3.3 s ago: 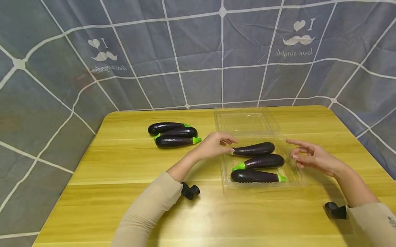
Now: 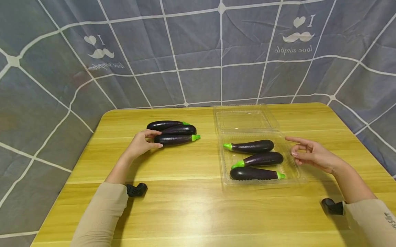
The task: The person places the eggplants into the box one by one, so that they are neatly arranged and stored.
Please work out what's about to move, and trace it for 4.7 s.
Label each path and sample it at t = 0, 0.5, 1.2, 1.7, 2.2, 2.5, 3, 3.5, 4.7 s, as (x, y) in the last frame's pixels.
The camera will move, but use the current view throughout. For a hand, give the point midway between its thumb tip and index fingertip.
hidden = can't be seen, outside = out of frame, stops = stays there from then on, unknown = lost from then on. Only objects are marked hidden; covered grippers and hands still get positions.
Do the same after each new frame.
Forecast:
dark purple eggplant with green stem: (176, 139) (175, 140) (175, 142) (175, 139) (178, 137) (181, 137) (191, 136) (207, 144) (246, 157)
left hand: (160, 140) (159, 141) (160, 143) (159, 141) (161, 139) (164, 138) (173, 136) (189, 143) (227, 151)

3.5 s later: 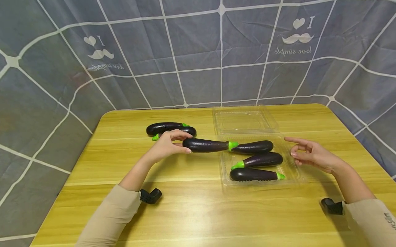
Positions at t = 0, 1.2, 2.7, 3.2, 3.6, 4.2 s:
dark purple eggplant with green stem: (207, 145) (246, 158) (263, 172) (262, 173) (262, 173) (258, 157)
left hand: (189, 144) (227, 152) (246, 171) (244, 171) (245, 170) (240, 157)

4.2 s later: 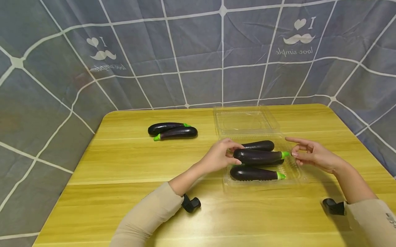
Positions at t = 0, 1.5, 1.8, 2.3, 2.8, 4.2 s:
dark purple eggplant with green stem: (259, 157) (251, 141) stops
left hand: (241, 157) (235, 140) (233, 138) (211, 129) (189, 127) (160, 137)

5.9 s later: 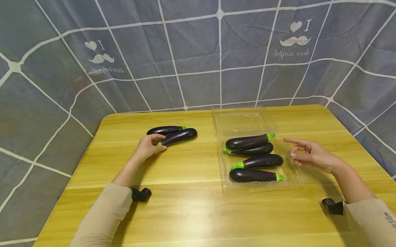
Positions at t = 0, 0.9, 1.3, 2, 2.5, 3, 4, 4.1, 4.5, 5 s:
dark purple eggplant with green stem: (178, 137) (182, 140) (187, 139) (194, 139) (203, 140) (215, 140) (240, 149) (241, 149) (248, 150) (253, 152)
left hand: (163, 143) (166, 144) (170, 144) (177, 142) (185, 141) (195, 143) (220, 149) (221, 150) (228, 151) (234, 152)

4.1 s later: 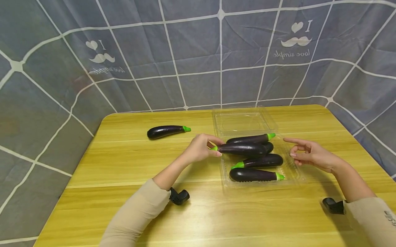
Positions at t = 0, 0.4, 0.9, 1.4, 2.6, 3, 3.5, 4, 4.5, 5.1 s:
dark purple eggplant with green stem: (241, 149) (248, 151) (253, 152) stops
left hand: (221, 150) (228, 151) (235, 152) (239, 153) (237, 153) (224, 146) (204, 140) (188, 137) (172, 132) (161, 129)

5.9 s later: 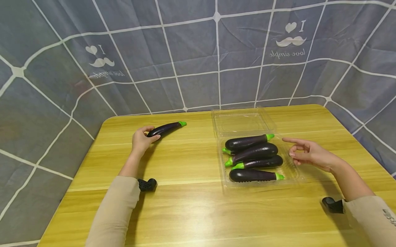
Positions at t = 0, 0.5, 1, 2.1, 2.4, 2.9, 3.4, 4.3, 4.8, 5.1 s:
dark purple eggplant with green stem: (166, 129) (166, 129) (166, 129) (178, 128) (182, 129) (192, 130) (209, 137) (234, 149) (245, 159) (249, 162)
left hand: (154, 131) (154, 133) (154, 134) (167, 133) (170, 133) (179, 135) (194, 139) (219, 152) (231, 161) (236, 163)

